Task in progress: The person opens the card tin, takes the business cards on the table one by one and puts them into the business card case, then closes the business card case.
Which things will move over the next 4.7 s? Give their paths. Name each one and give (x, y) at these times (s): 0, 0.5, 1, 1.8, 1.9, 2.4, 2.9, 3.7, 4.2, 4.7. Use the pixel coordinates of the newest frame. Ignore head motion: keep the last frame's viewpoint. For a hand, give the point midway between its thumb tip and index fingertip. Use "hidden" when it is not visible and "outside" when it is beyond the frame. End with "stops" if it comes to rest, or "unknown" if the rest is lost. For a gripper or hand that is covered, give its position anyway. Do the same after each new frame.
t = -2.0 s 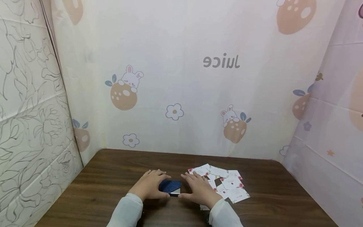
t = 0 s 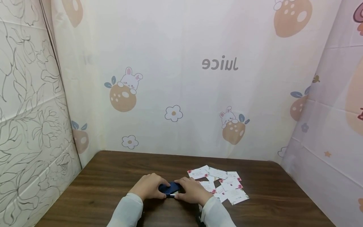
left hand: (174, 193) (171, 191) (166, 188) (165, 179) (165, 179) (166, 177) (165, 175) (168, 175) stops

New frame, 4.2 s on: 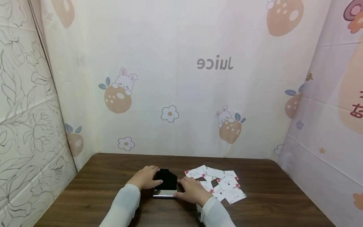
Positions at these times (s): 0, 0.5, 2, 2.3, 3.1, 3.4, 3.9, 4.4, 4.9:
white business card with pink flowers and text: (206, 185) (206, 185) (206, 185) (206, 185) (206, 185) (206, 185) (206, 185) (199, 186) (201, 185)
left hand: (166, 177) (165, 178) (164, 187) (164, 187) unknown
right hand: (180, 190) (180, 190) (180, 190) (180, 189) (202, 176) (213, 174) (213, 181) (212, 188) (213, 187)

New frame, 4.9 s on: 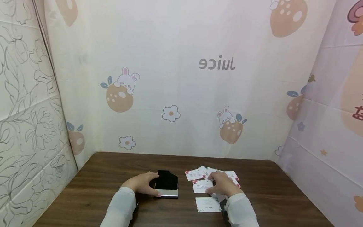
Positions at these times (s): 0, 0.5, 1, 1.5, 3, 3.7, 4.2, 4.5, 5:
white business card with pink flowers and text: (202, 186) (203, 186) (203, 184) (202, 181) (174, 177) (167, 179) (167, 181) stops
right hand: (213, 187) (214, 186) (217, 182) (216, 179) (187, 173) (180, 175) (180, 177) stops

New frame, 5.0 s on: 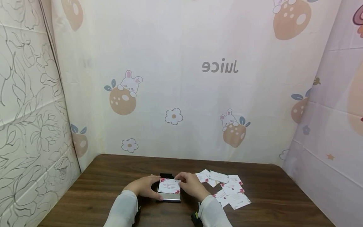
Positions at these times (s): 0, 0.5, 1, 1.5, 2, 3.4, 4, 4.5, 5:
blue business card case: (170, 195) (169, 195) (169, 192) (169, 189) (169, 186) hidden (169, 186) stops
right hand: (182, 183) (181, 188) (180, 192) (180, 193) (184, 187) (234, 182) (237, 187) stops

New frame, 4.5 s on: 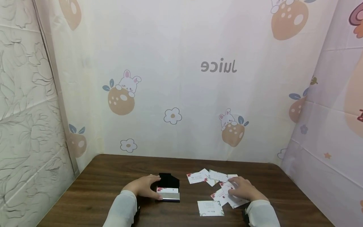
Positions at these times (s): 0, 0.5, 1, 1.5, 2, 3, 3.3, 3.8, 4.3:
white business card with pink flowers and red logo: (227, 187) (226, 187) (227, 187) (227, 187) (227, 187) (228, 187) (230, 188) (229, 186) (217, 181)
right hand: (234, 188) (234, 188) (235, 189) (234, 186) (236, 189) (236, 188) (236, 185) (233, 181) (222, 176)

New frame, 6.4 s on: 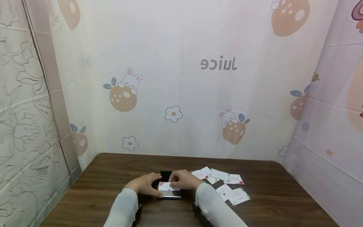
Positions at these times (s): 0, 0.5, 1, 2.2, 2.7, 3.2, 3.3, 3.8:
right hand: (176, 186) (175, 190) (176, 190) (201, 180) (217, 173) (226, 175) (226, 175) (228, 177)

